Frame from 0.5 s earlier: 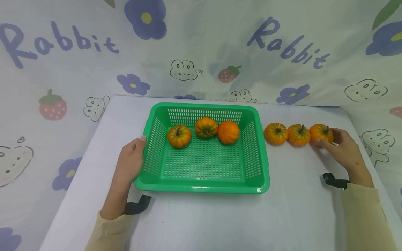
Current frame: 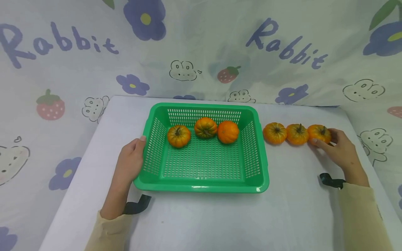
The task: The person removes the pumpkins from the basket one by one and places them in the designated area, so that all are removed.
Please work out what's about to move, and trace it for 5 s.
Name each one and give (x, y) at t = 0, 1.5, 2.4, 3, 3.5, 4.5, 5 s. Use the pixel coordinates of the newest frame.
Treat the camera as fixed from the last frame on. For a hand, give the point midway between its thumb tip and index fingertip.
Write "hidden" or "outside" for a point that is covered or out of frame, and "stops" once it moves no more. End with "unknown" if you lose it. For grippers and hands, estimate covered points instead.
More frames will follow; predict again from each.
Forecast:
right hand: (319, 133) (318, 134) (320, 131) (311, 123) (285, 124) (237, 132) (228, 128)

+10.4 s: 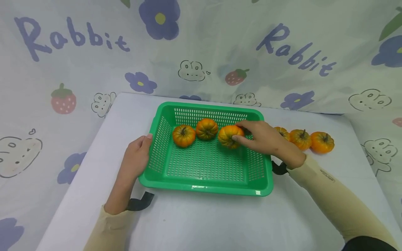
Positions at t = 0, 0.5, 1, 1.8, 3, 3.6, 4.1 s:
small orange pumpkin: (231, 137) (235, 136) (242, 135) (250, 137) (277, 138) (290, 144) (294, 151)
right hand: (228, 132) (234, 132) (241, 130) (251, 132) (281, 134) (294, 140) (297, 149)

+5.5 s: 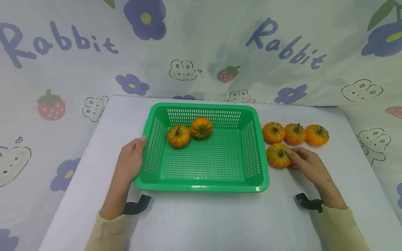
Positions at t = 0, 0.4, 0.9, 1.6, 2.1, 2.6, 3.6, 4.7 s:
right hand: (281, 152) (282, 151) (283, 151) (286, 151) (287, 152) (289, 153) (275, 129) (196, 117)

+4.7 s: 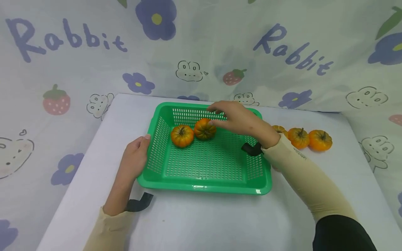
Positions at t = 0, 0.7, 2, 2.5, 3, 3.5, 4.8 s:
small orange pumpkin: (205, 129) (204, 131) (203, 131) (201, 132) (201, 130) (201, 127) (250, 140)
right hand: (201, 117) (194, 127) (196, 126) (195, 125) (195, 123) (199, 119) (254, 130)

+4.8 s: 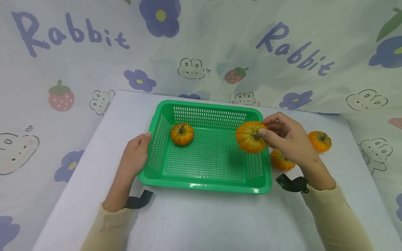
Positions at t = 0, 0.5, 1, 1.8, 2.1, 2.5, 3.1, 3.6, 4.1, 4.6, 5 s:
small orange pumpkin: (252, 137) (288, 142) (312, 149) (318, 157) (318, 159) (315, 160) (308, 162) stops
right hand: (256, 128) (294, 135) (319, 145) (325, 155) (325, 157) (322, 158) (315, 160) (312, 160) (312, 159) (312, 159) (316, 157)

